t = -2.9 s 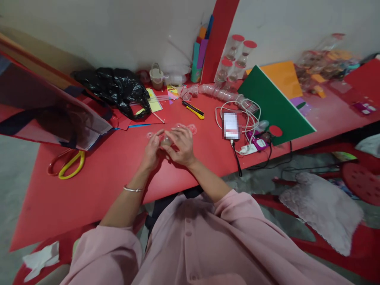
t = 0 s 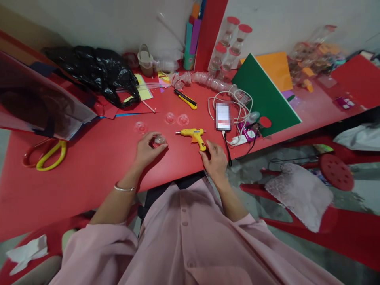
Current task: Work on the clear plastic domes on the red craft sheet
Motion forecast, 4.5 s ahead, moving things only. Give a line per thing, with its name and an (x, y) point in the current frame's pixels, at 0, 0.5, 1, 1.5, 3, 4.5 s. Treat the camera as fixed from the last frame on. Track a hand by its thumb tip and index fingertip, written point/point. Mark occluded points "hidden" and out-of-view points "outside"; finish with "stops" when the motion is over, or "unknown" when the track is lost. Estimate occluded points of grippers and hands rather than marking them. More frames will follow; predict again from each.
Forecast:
clear plastic dome: (140, 127) (140, 127) (140, 127) (140, 127) (130, 126) (122, 128)
clear dome with brown filling: (159, 140) (160, 141) (159, 140) (156, 138) (107, 133) hidden
left hand: (165, 145)/(161, 137) (166, 145)/(163, 137) (166, 144)/(162, 137) (161, 143)/(156, 132) (112, 134)/(106, 129) (128, 132)/(121, 124)
right hand: (202, 151)/(206, 141) (201, 151)/(202, 144) (200, 152)/(209, 139) (201, 144)/(205, 136) (131, 129)/(130, 114) (128, 131)/(128, 112)

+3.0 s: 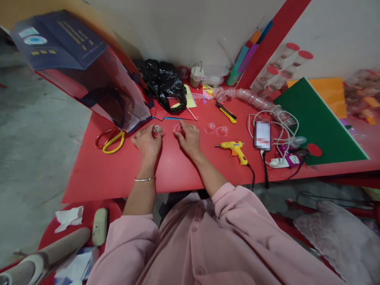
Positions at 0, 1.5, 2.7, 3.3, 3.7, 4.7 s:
clear plastic dome: (178, 129) (176, 130) (169, 132) stops
clear plastic dome: (210, 127) (210, 127) (186, 128) (182, 131) (183, 131) (175, 132)
clear plastic dome: (222, 131) (222, 131) (222, 131) (222, 131) (222, 131) (196, 124)
left hand: (160, 133)/(156, 128) (177, 134)/(173, 127) (182, 133)/(178, 127) (180, 132)/(181, 133) (180, 132)/(180, 134) (183, 136)/(174, 125)
right hand: (176, 132)/(179, 118) (176, 133)/(180, 117) (183, 131)/(188, 114) (178, 135)/(180, 125) (178, 135)/(180, 125) (192, 128)/(195, 114)

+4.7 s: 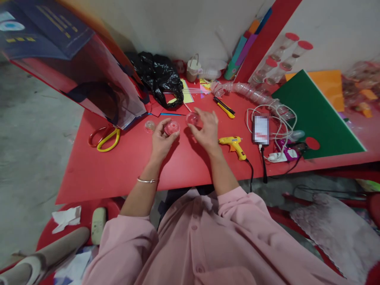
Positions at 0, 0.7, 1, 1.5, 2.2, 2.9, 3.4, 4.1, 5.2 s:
clear plastic dome: (166, 128) (166, 128) (166, 128) (166, 128) (166, 128) (166, 128) (166, 128) (166, 131) (155, 126)
clear plastic dome: (172, 127) (169, 130) (170, 131) (169, 133) (164, 134) (163, 133) (132, 132) hidden (131, 133)
clear plastic dome: (193, 119) (184, 127) (184, 128) (184, 129) (175, 129) (178, 131) (151, 147) hidden (144, 138)
left hand: (180, 132)/(171, 120) (179, 133)/(171, 122) (179, 134)/(173, 123) (179, 134)/(172, 123) (174, 137)/(169, 126) (168, 135)/(162, 129) (137, 135)/(128, 129) (154, 133)/(134, 124) (136, 126)/(125, 124)
right hand: (189, 123)/(193, 109) (179, 133)/(184, 121) (180, 132)/(180, 124) (179, 133)/(180, 121) (176, 137)/(174, 122) (176, 136)/(178, 119) (148, 153)/(149, 141) (158, 137)/(166, 120) (160, 130)/(155, 116)

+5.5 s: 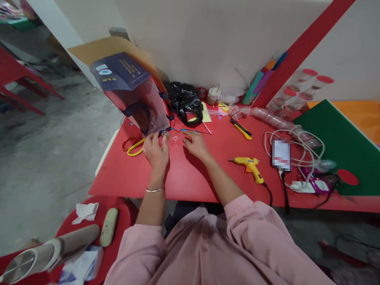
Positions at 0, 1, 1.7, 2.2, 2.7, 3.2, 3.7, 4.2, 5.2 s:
red craft sheet: (191, 127) (191, 127) (191, 127) (210, 127) (210, 124) (209, 119) stops
left hand: (164, 138)/(160, 133) (188, 122)/(190, 119) (198, 134)/(197, 133) (200, 131)/(199, 131) (198, 124)/(197, 125) (197, 117)/(194, 117) (195, 122)/(195, 121) (194, 128)/(196, 124) (192, 126)/(194, 126)
right hand: (186, 139)/(182, 132) (209, 119)/(207, 117) (220, 126)/(222, 126) (218, 128)/(220, 127) (219, 123)/(223, 119) (212, 130)/(210, 128) (203, 128)/(202, 127) (207, 125)/(205, 126) (231, 115)/(233, 111)

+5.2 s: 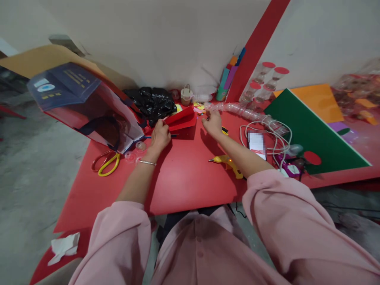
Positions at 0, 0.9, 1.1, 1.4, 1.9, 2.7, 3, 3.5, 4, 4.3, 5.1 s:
red craft sheet: (180, 121) (185, 129) stops
pink striped straw: hidden (176, 125) (194, 127) (194, 130) (193, 135) stops
short stack of clear domes: (209, 108) (208, 108) (210, 106) (199, 119) (194, 110) (192, 115) (194, 125) (196, 120) (219, 96) stops
small bunch of clear domes: (219, 106) (219, 106) (219, 106) (219, 106) (215, 102) (202, 104) hidden hidden hidden hidden hidden
left hand: (168, 131)/(170, 131) (180, 138)/(179, 138) (193, 132)/(192, 131) (201, 129)/(197, 111) (202, 118)/(193, 111) (200, 124)/(191, 111) (203, 135)/(193, 118) (205, 135)/(192, 114) (188, 132)/(181, 122) (185, 136)/(179, 126) (172, 133)/(170, 138)
right hand: (204, 115)/(206, 110) (208, 110)/(213, 105) (209, 110)/(213, 102) (203, 125)/(198, 114) (216, 100)/(220, 97) (198, 109)/(200, 113) (199, 118)/(202, 125) (188, 129)/(194, 115) (214, 101)/(219, 91) (214, 99)/(217, 89) (195, 125)/(197, 121)

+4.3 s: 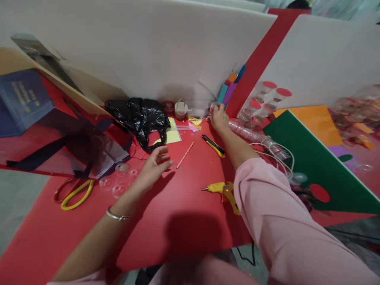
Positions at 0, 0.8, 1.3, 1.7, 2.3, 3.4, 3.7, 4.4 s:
red craft sheet: (179, 146) (179, 146) (179, 146) (179, 146) (172, 157) (172, 152) (166, 146) (166, 141)
pink striped straw: (185, 155) (185, 155) (185, 155) (186, 157) (201, 145) stops
left hand: (173, 162)/(168, 148) (160, 155)/(157, 160) (159, 155)/(159, 159) unknown
right hand: (210, 115)/(213, 105) (187, 146)/(190, 141) (184, 157)/(185, 155) (189, 153)/(185, 151) unknown

